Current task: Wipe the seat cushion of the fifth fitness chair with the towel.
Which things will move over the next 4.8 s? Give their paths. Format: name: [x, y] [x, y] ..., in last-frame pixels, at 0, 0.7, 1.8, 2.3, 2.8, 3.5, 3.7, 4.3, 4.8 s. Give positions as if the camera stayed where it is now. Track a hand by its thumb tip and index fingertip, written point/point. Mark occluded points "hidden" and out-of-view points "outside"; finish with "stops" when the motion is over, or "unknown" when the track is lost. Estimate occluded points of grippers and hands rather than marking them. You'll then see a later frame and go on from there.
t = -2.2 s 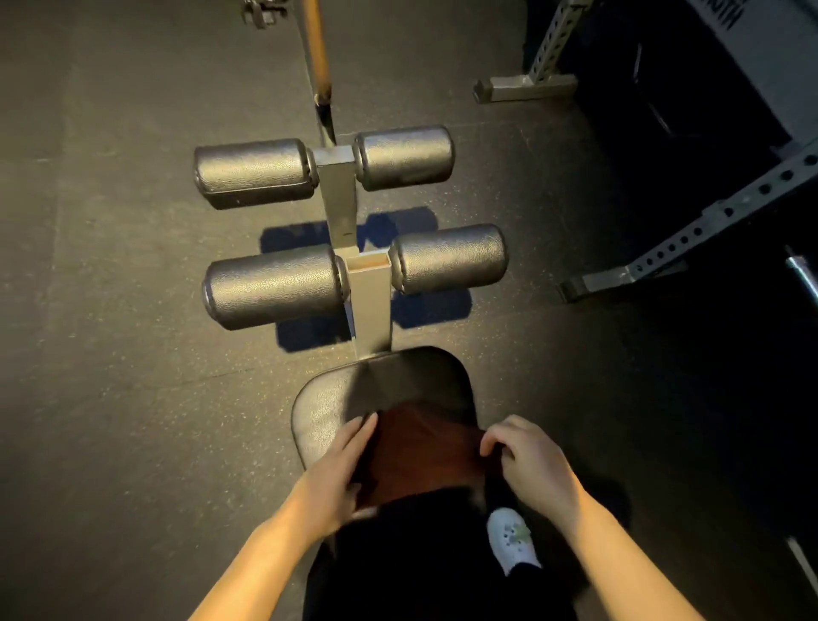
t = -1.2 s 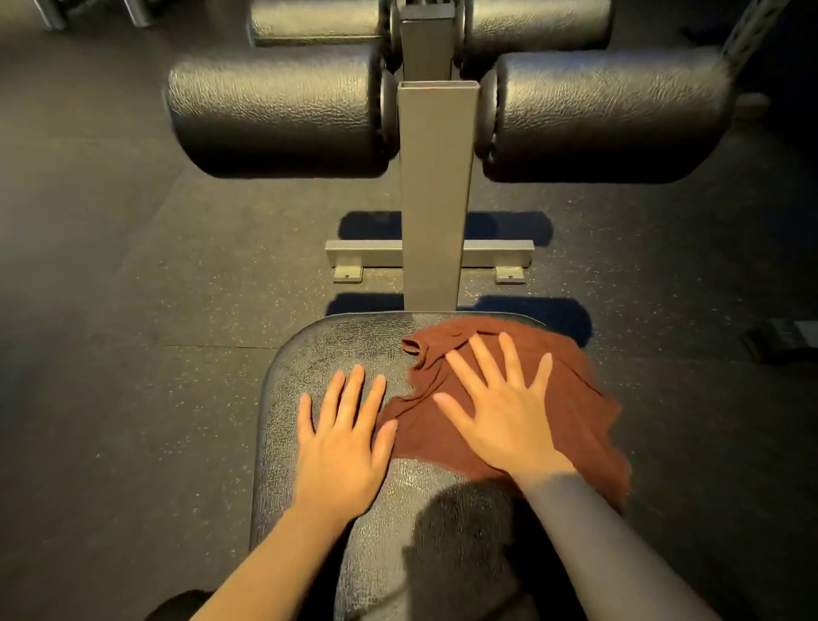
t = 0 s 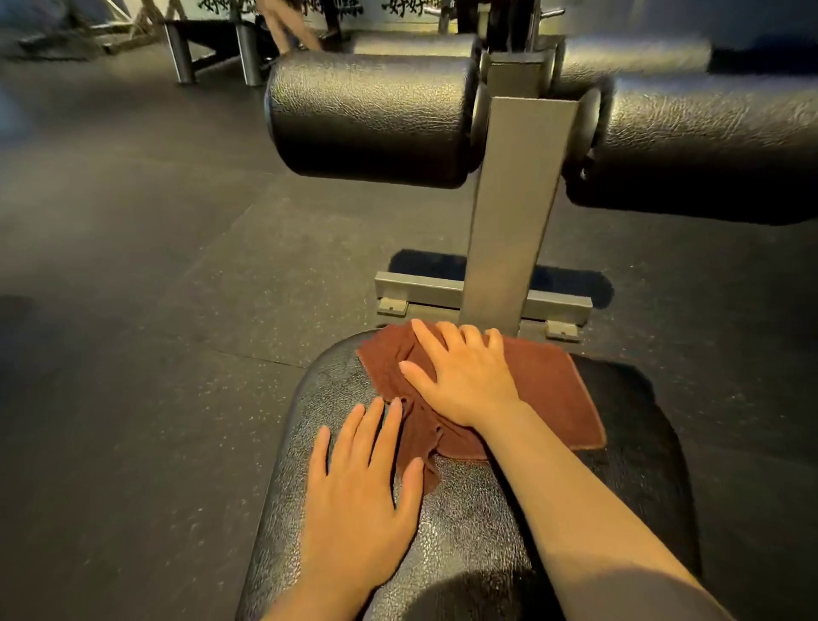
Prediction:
reddish-brown towel: [492, 388] [539, 411] [553, 438] [567, 550] [571, 466] [582, 537] [589, 520] [585, 476] outside
left hand: [414, 458]/[397, 409] [424, 462]/[399, 416] [408, 455]/[395, 413] [406, 482]/[405, 428] [504, 516]/[464, 462] [502, 512]/[459, 463] [506, 512]/[463, 466] [498, 510]/[463, 453] [497, 522]/[465, 460]
right hand: [402, 360]/[416, 318] [530, 359]/[553, 331] [526, 376]/[560, 342] [553, 545]/[606, 493] [578, 408]/[601, 369] [584, 570]/[611, 517] [604, 480]/[646, 442] [594, 450]/[627, 411] outside

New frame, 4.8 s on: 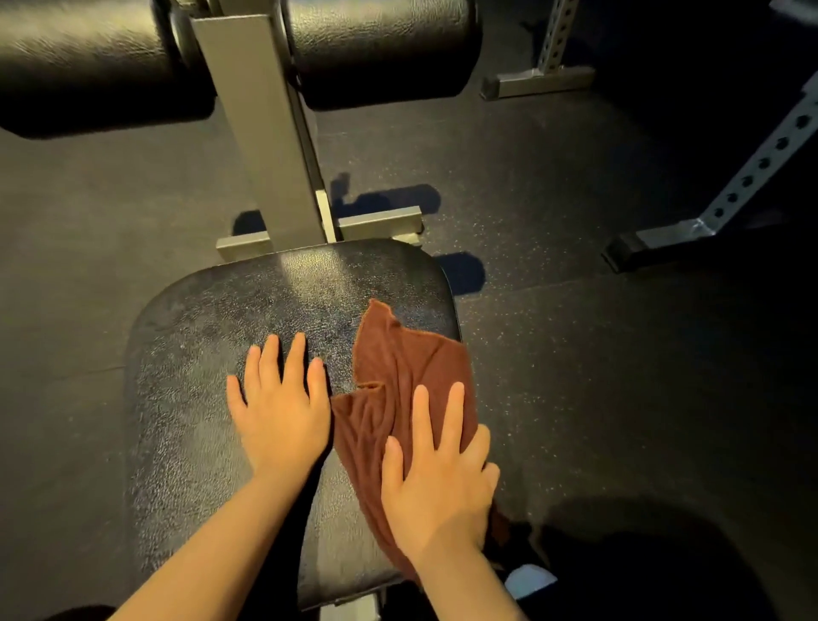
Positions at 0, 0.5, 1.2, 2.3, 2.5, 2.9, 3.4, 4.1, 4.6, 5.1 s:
reddish-brown towel: [409, 423] [393, 307] [403, 426] [387, 478] [361, 492] [286, 506] [210, 445] [199, 348] [258, 301] [197, 337]
left hand: [315, 362]/[295, 338] [318, 357]/[297, 335] [310, 395]/[299, 361] [256, 480]/[253, 437] [236, 490]/[250, 434] [28, 459]/[43, 432] [3, 444]/[11, 409] [81, 459]/[107, 432] [229, 479]/[230, 429] [208, 470]/[206, 433]
right hand: [388, 451]/[416, 420] [381, 267]/[412, 240] [396, 461]/[425, 418] [319, 557]/[339, 487] [347, 590]/[326, 496] outside/[169, 545] [96, 474]/[122, 428] [120, 362]/[129, 316] [194, 282]/[222, 262] [111, 337]/[142, 326]

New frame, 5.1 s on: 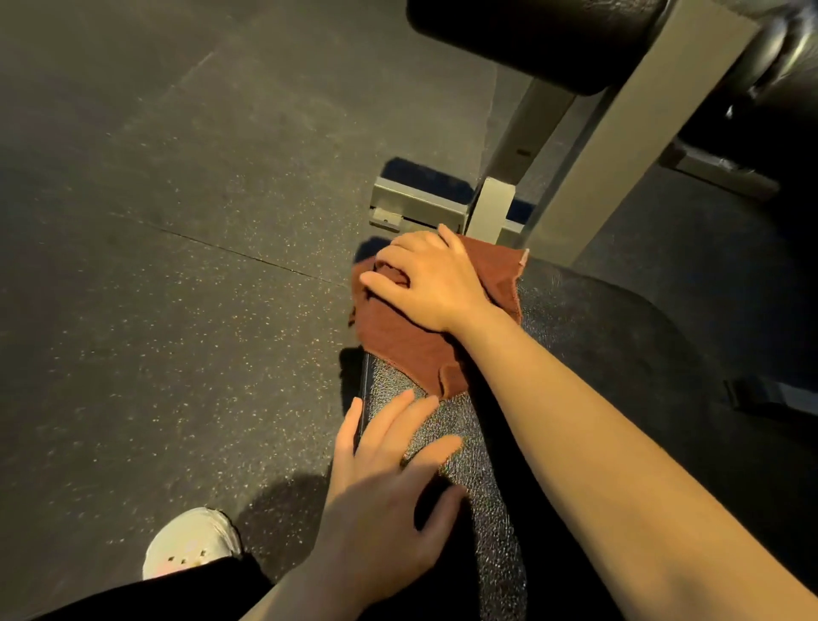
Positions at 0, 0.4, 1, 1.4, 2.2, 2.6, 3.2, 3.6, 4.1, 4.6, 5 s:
reddish-brown towel: [435, 310] [544, 315] [552, 322] [622, 384] [488, 320] [459, 398] [632, 375] [544, 399] [479, 460] [628, 400] [641, 495]
left hand: [457, 487]/[460, 442] [461, 489]/[463, 446] [440, 456]/[449, 421] [440, 452]/[446, 422] [294, 329]/[304, 326] [389, 356]/[391, 349] [438, 391]/[432, 386] [430, 375]/[426, 365] [417, 386]/[412, 376] [478, 497]/[471, 443] [472, 467]/[477, 415]
right hand: [366, 272]/[377, 267] [517, 295]/[531, 261] [528, 303]/[542, 262] [554, 346]/[581, 313] [402, 281]/[434, 245] [348, 439]/[374, 369] [605, 328]/[635, 307] [458, 342]/[499, 306] [421, 465]/[441, 402] [608, 359]/[630, 327] [582, 486]/[597, 432]

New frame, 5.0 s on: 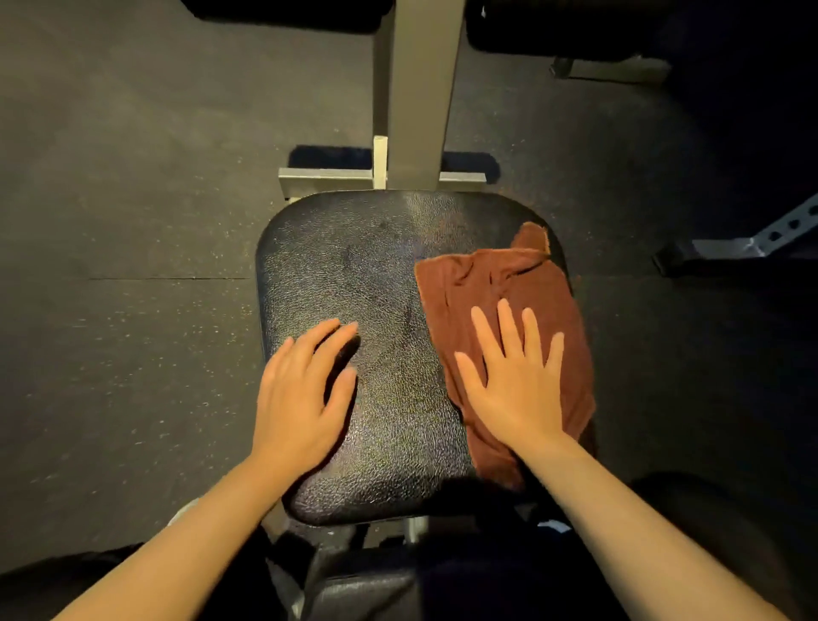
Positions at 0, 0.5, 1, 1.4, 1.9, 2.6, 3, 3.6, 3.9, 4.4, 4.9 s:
reddish-brown towel: [509, 348] [374, 369] [477, 254] [497, 298] [494, 309] [496, 310] [477, 315] [377, 452] [390, 440] [388, 563] outside
left hand: [350, 363]/[353, 326] [299, 331]/[308, 313] [377, 318]/[364, 283] [377, 321]/[366, 286] [379, 325]/[374, 287] [386, 319]/[379, 284] [378, 306]/[378, 280] [315, 436]/[339, 393] [318, 501]/[357, 392] [298, 557]/[320, 537] [325, 555]/[343, 514]
right hand: [458, 355]/[472, 314] [300, 353]/[308, 291] [450, 263]/[466, 234] [462, 328]/[485, 291] [461, 332]/[485, 296] [463, 325]/[487, 291] [404, 284]/[445, 265] [320, 480]/[398, 399] [406, 434]/[434, 396] [488, 537]/[499, 546] outside/[409, 581]

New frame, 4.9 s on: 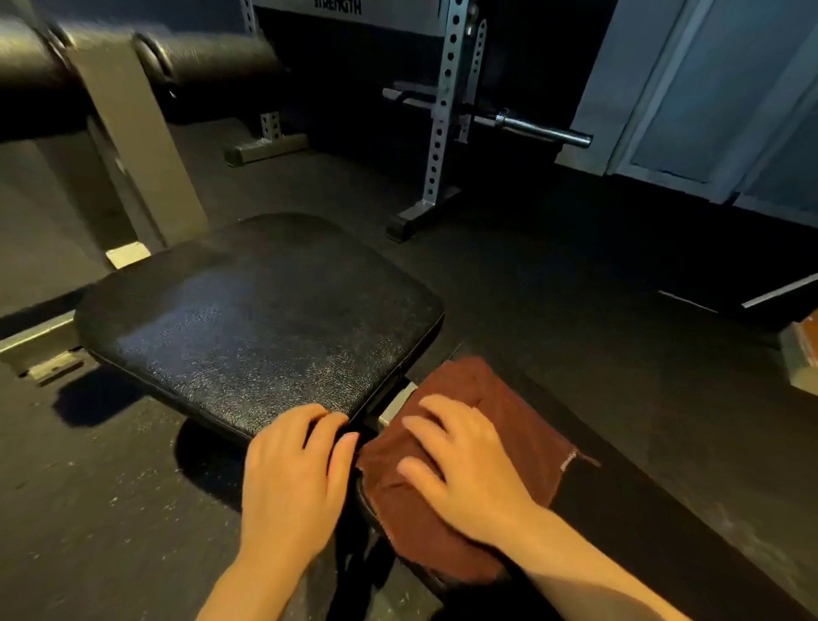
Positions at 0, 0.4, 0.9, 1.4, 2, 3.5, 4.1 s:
reddish-brown towel: [463, 464] [484, 410] [457, 444] [449, 457] [481, 397] [452, 451] [453, 501]
left hand: [344, 430]/[334, 421] [335, 408]/[331, 395] [337, 409]/[333, 392] [335, 413]/[336, 397] [333, 420]/[339, 396] [323, 436]/[323, 410] [297, 543]/[297, 519]
right hand: [405, 452]/[405, 419] [441, 373]/[437, 345] [376, 462]/[382, 389] [359, 525]/[362, 436] [431, 355]/[435, 353] [353, 457]/[359, 433] [388, 556]/[352, 496]

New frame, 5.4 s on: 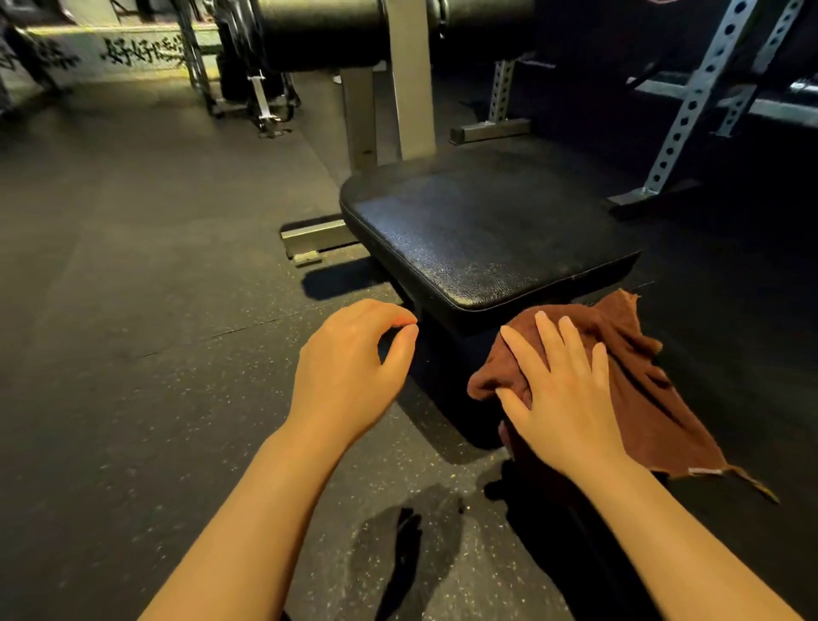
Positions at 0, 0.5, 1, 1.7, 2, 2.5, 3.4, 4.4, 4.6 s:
reddish-brown towel: [594, 391] [639, 464] [614, 422] [685, 493] [659, 459] [686, 492] [682, 507] outside outside
left hand: [409, 327]/[414, 323] [444, 339]/[446, 335] [501, 374]/[498, 369] [545, 363]/[560, 349] [569, 365]/[584, 338] [493, 368]/[519, 344] [553, 419]/[568, 375] [684, 537]/[686, 477] [691, 545]/[689, 480]
right hand: [502, 391]/[509, 332] [552, 490]/[559, 408] [523, 431]/[535, 355] [548, 486]/[582, 404] [540, 448]/[577, 354] [583, 548]/[614, 445] [602, 618]/[622, 480] outside outside

